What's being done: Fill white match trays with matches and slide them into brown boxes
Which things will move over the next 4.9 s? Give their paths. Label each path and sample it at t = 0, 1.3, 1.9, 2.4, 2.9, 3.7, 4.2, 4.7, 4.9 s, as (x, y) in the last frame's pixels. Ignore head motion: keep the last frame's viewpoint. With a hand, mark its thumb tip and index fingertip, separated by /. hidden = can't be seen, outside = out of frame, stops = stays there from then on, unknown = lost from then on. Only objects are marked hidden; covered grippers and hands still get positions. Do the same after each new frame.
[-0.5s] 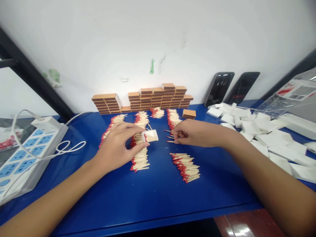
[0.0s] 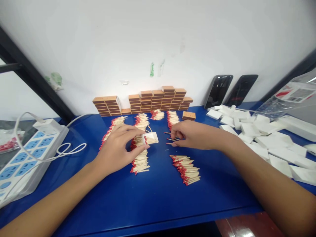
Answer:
white match tray with matches: (151, 138) (152, 140) (153, 140) (152, 141) (151, 138) (152, 140) (153, 141) (145, 131) (145, 132)
red-tipped matchstick: (171, 144) (156, 135) hidden hidden hidden hidden hidden hidden hidden
red-tipped matchstick: hidden hidden hidden hidden (174, 137) (171, 141) (161, 137) (158, 145) (158, 145)
left hand: (147, 146)/(146, 133) (150, 149)/(150, 135) (151, 148)/(150, 136) (151, 149)/(149, 136) (149, 146)/(147, 134) (149, 147)/(147, 135) (150, 148)/(150, 136) (144, 137)/(139, 130) (144, 138)/(139, 130)
right hand: (173, 145)/(176, 142) (158, 136)/(162, 139) (159, 144)/(164, 145) (158, 142)/(161, 144) (180, 138)/(181, 140) (178, 141)/(179, 143) (166, 136)/(170, 139) (166, 140)/(168, 142) (169, 138)/(168, 140)

